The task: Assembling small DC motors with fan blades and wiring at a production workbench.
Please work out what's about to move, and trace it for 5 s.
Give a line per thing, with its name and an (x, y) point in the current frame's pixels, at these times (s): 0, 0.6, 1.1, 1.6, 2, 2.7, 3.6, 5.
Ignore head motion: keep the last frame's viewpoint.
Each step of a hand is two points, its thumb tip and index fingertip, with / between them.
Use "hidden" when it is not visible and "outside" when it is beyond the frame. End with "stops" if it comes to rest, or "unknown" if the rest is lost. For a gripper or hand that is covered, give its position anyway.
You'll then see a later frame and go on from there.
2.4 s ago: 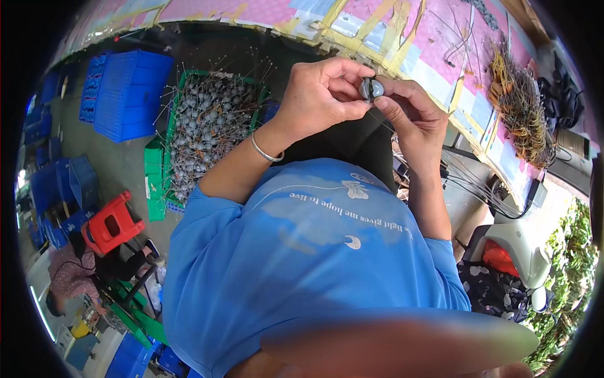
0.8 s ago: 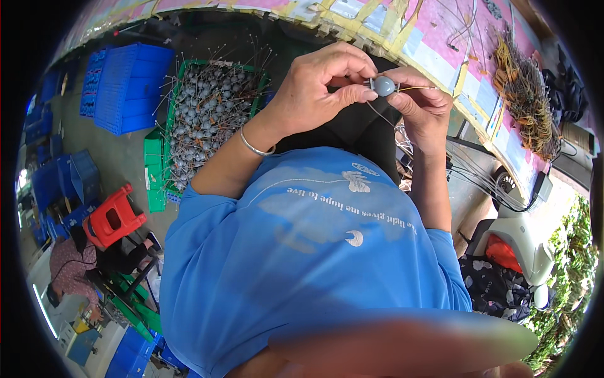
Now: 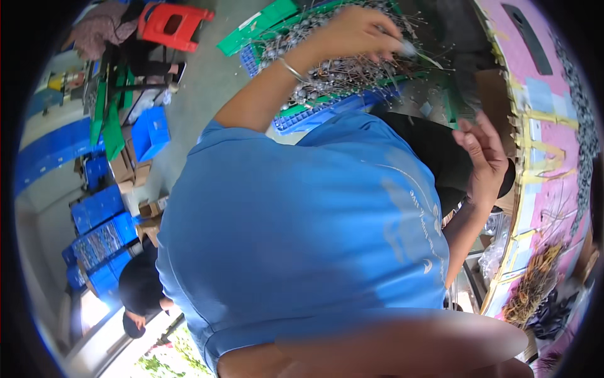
gray plastic housing base: hidden hidden hidden (566, 140) (516, 159) (510, 168) (499, 194) (490, 167)
thin wire lead: hidden hidden hidden (559, 214) (548, 183) (502, 175) (479, 208) (479, 187)
left hand: (392, 47)/(390, 35) (484, 28)/(487, 19) (570, 96)/(569, 96) (566, 142)/(568, 142) (518, 161)/(523, 161) (507, 169)/(518, 167) (508, 188)/(509, 193) (484, 172)/(496, 167)
right hand: (471, 134)/(476, 115) (471, 155)/(470, 141) (512, 207)/(517, 198) (547, 219)/(545, 216) (534, 183)/(532, 176) (495, 179)/(494, 178) (517, 200)/(518, 185) (579, 184)/(577, 187)

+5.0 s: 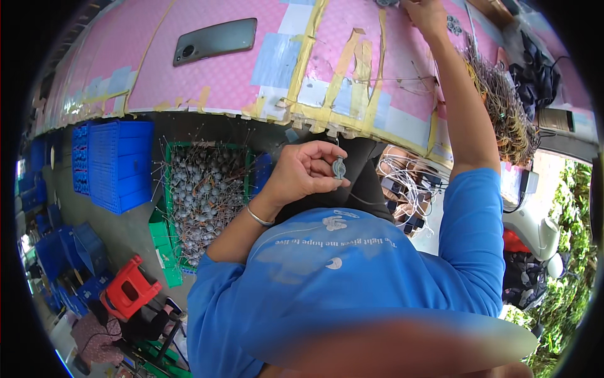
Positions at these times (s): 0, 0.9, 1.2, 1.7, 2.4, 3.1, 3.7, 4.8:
gray plastic housing base: (339, 168) (332, 156) (340, 163) (349, 161) (356, 151) (346, 184) hidden hidden
thin wire lead: (351, 193) (349, 177) (354, 180) (359, 179) (352, 203) (345, 225) hidden hidden
gray domed cap: hidden (344, 142) (349, 165) (353, 158) (359, 149) (347, 183) hidden hidden
left hand: (339, 183)/(343, 156) (338, 169)/(332, 138) (340, 176)/(339, 147) (345, 170)/(352, 143) (351, 164)/(349, 143) (343, 197)/(343, 184) (167, 244)/(165, 237) outside
right hand: outside/(405, 2) (354, 152)/(348, 133) (358, 174)/(353, 160) (364, 162)/(357, 146) (370, 151)/(363, 133) (360, 183)/(352, 173) (304, 189)/(291, 178) (435, 129)/(432, 115)

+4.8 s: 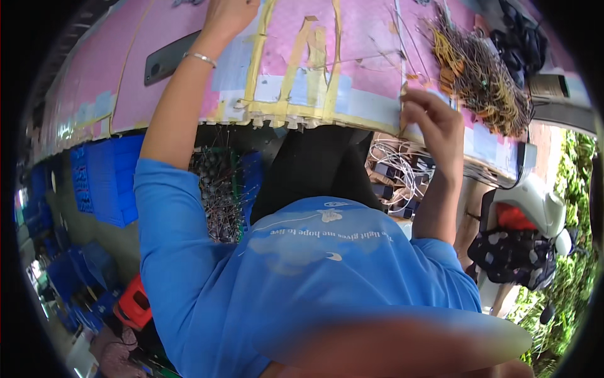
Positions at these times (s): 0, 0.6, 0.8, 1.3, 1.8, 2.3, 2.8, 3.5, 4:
gray plastic housing base: hidden (318, 119) (339, 129) (325, 131) (345, 179) (351, 161) (337, 158) (317, 152) (302, 148)
thin wire lead: (368, 59) (380, 54) (369, 103) (334, 144) (349, 207) (366, 188) (355, 178) (342, 170) (333, 165)
gray domed cap: hidden hidden hidden hidden hidden hidden hidden (393, 1) (354, 17)
left hand: outside (319, 123)/(323, 106) (338, 135)/(341, 115) (318, 134)/(324, 119) (341, 172)/(351, 161) (348, 176)/(353, 151) (340, 175)/(342, 143) unknown
right hand: (410, 109)/(406, 95) (426, 89)/(425, 89) (369, 121)/(369, 120) (341, 153)/(343, 150) (350, 159)/(337, 156) (358, 137)/(351, 136) (405, 69)/(402, 65) outside (358, 25)/(358, 15)

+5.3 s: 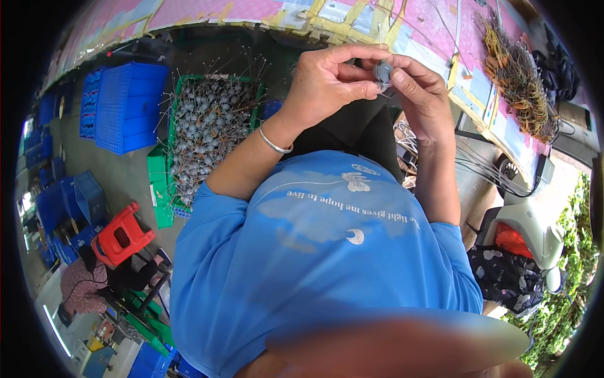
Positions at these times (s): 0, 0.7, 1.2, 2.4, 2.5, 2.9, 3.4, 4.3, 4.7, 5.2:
gray plastic housing base: (380, 74) (378, 71) (227, 105) hidden hidden hidden hidden hidden hidden hidden
thin wire lead: (387, 95) (379, 91) (240, 95) hidden hidden hidden hidden hidden hidden hidden
gray domed cap: (384, 72) (379, 71) (227, 105) hidden hidden hidden hidden hidden hidden hidden
gray plastic housing base: hidden hidden hidden outside (383, 15) (400, 57) (396, 95) (393, 94) (385, 70) (377, 78)
thin wire lead: hidden hidden hidden (425, 22) (428, 23) (402, 74) (382, 138) (399, 137) (417, 109) (399, 101)
left hand: (376, 87)/(383, 53) (368, 82)/(368, 66) (225, 115)/(219, 104) outside (389, 23)/(391, 8) (397, 62)/(403, 44) (394, 88)/(404, 83) (392, 86)/(396, 80) (384, 84)/(390, 54) (376, 90)/(381, 65)
right hand: (396, 71)/(383, 58) (406, 63)/(399, 54) (456, 69)/(459, 60) (451, 53)/(451, 53) (438, 55)/(439, 56) (411, 78)/(416, 79) (411, 80)/(402, 70) (404, 68)/(391, 65) (402, 38)/(393, 34) outside

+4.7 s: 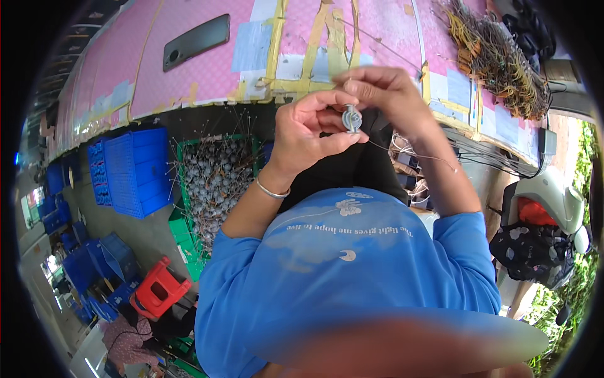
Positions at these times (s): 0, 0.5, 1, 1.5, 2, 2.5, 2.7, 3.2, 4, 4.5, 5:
gray plastic housing base: (352, 119) (349, 123) (331, 105) (342, 122) (353, 130) (360, 127) (351, 125) (287, 145) hidden hidden hidden
thin wire lead: (392, 150) (375, 141) (363, 123) hidden hidden hidden hidden (316, 179) hidden hidden hidden
gray domed cap: hidden hidden outside (350, 124) (357, 129) (361, 126) (352, 123) (288, 145) hidden hidden hidden
left hand: (354, 135)/(353, 100) (350, 137)/(351, 108) (335, 121)/(326, 91) (346, 139)/(340, 108) (347, 142)/(353, 116) (358, 148)/(354, 105) (352, 140)/(342, 110) (284, 158)/(277, 146) (227, 58)/(217, 47) outside outside
right hand: (363, 72)/(353, 70) outside (362, 2)/(366, 0) (358, 136)/(353, 117) (367, 131)/(361, 116) (370, 123)/(353, 111) (366, 120)/(357, 110) (375, 102)/(372, 95) (430, 55)/(430, 51) (423, 62)/(425, 60) (423, 61)/(425, 59)

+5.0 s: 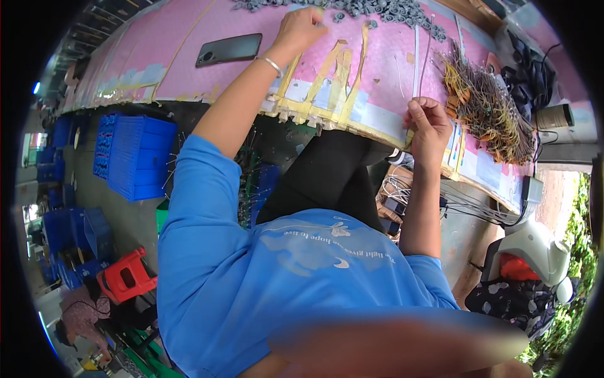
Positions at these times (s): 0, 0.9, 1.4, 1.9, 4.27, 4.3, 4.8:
gray plastic housing base: hidden (355, 133) (349, 137) (345, 145) (318, 118) (318, 118) (322, 142)
thin wire lead: (423, 71) (367, 121) (383, 145) (345, 160) (335, 153) (335, 156) (334, 181)
gray domed cap: hidden hidden hidden hidden (325, 98) (325, 105) (329, 141)
left hand: (321, 26)/(319, 22) (352, 138)/(360, 120) (343, 139)/(352, 127) (337, 138)/(350, 132) (318, 133)/(316, 105) (319, 134)/(316, 105) (323, 152)/(322, 127)
right hand: (413, 102)/(415, 101) (366, 149)/(369, 148) (368, 158)/(372, 158) (353, 167)/(357, 162) (336, 104)/(333, 91) (335, 109)/(332, 96) (338, 150)/(333, 136)

